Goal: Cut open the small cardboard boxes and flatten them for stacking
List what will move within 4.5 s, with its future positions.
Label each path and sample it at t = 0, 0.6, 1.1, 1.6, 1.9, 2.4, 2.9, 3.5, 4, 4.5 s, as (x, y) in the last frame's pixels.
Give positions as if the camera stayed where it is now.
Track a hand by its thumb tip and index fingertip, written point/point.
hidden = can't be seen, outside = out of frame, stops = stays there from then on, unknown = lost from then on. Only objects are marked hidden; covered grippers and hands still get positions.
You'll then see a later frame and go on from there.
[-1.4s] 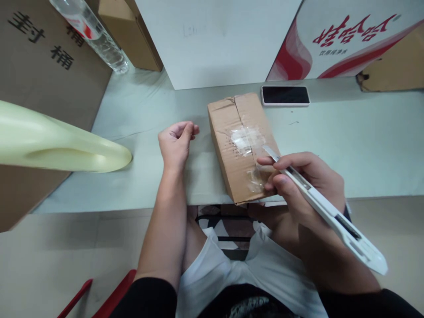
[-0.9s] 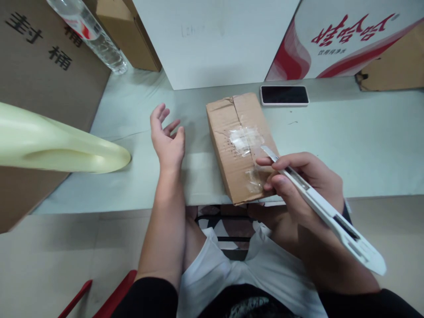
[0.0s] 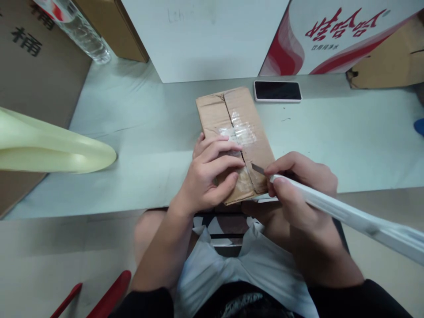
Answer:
white utility knife: (341, 212) (341, 208) (337, 212) (344, 209) (344, 206) (343, 205) (358, 189) (288, 190) (284, 187) (298, 190)
left hand: (234, 173)/(243, 170) (235, 171)/(240, 169) (236, 171)/(238, 166) (236, 170)/(238, 166) (236, 171)/(238, 167) (236, 171)/(237, 166) (235, 170)/(237, 165) (228, 169)/(233, 160) stops
right hand: (268, 177)/(265, 181) (269, 179)/(269, 179) (264, 183)/(268, 183) (269, 185)/(276, 192) (269, 184)/(278, 193) (269, 185)/(278, 193) (287, 188)/(297, 199) (243, 196)/(258, 176) (254, 183)/(260, 178) (251, 192)/(268, 175)

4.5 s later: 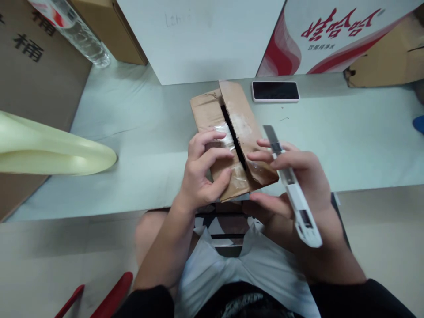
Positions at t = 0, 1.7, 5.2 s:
white utility knife: (293, 188) (279, 157) hidden
small cardboard box with clear tape: (233, 142) (216, 120) hidden
left hand: (228, 170)/(233, 158) (193, 161)/(193, 147) unknown
right hand: (249, 192)/(264, 174) (264, 143)/(272, 143) unknown

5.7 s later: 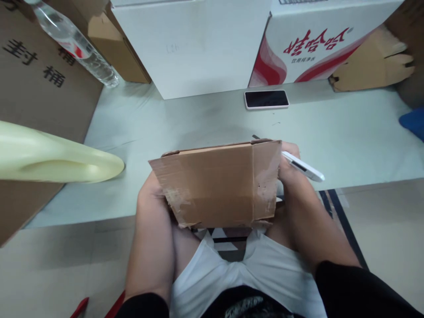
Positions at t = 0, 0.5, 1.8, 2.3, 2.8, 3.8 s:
white utility knife: (295, 162) (288, 152) hidden outside outside hidden
small cardboard box with clear tape: (216, 185) (211, 171) hidden (414, 26) (343, 68) (343, 68)
right hand: (263, 148)/(260, 156) (256, 145)/(258, 145) unknown

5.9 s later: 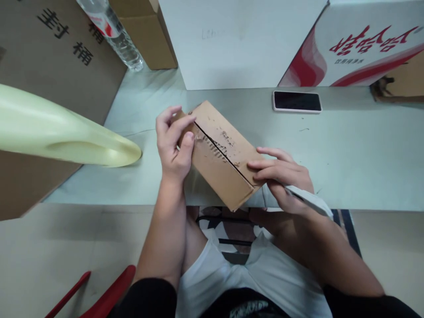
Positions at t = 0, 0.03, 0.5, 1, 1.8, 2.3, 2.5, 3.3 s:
white utility knife: (301, 196) (302, 195) (328, 163) (304, 184) (326, 192) (376, 168) (331, 183) (310, 189)
small cardboard box with torn patch: (219, 155) (219, 155) (216, 151) (208, 108) (244, 163) (266, 188) (273, 197) (274, 198)
left hand: (192, 137)/(196, 120) (192, 137)/(199, 123) (167, 130)/(187, 120) (155, 119)/(180, 129) (196, 141)/(190, 108) (241, 159)/(245, 142) (250, 165)/(258, 149) (249, 163)/(256, 152)
right hand: (265, 179)/(253, 183) (265, 179)/(253, 183) (298, 154)/(282, 153) (291, 184)/(267, 183) (296, 199)/(267, 201) (390, 149)/(333, 146) (281, 159)/(279, 148) (272, 166)/(266, 159)

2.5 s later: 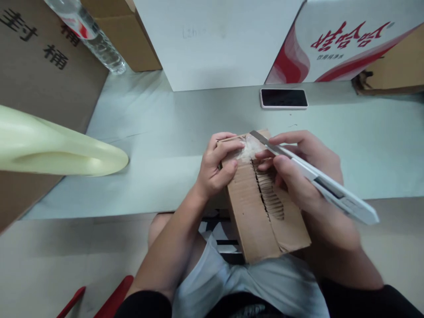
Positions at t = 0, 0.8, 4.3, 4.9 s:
white utility knife: (317, 179) (298, 186) (327, 151) (315, 148)
small cardboard box with torn patch: (264, 196) (265, 197) (244, 156) (239, 131)
right hand: (268, 158)/(265, 147) (260, 165)/(254, 158) (285, 159)/(316, 137) (273, 153)/(312, 132)

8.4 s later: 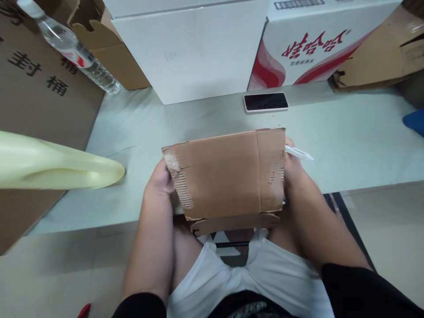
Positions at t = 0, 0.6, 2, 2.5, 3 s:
white utility knife: (295, 152) (286, 142) outside (420, 90) (357, 72)
small cardboard box with torn patch: (227, 179) (190, 123) outside outside (393, 41)
left hand: (169, 140)/(186, 148) (139, 141)/(139, 133) (171, 134)/(171, 136) (183, 133)/(186, 136) (171, 133)/(178, 137)
right hand: (266, 145)/(261, 147) (273, 132)/(266, 136) outside unknown

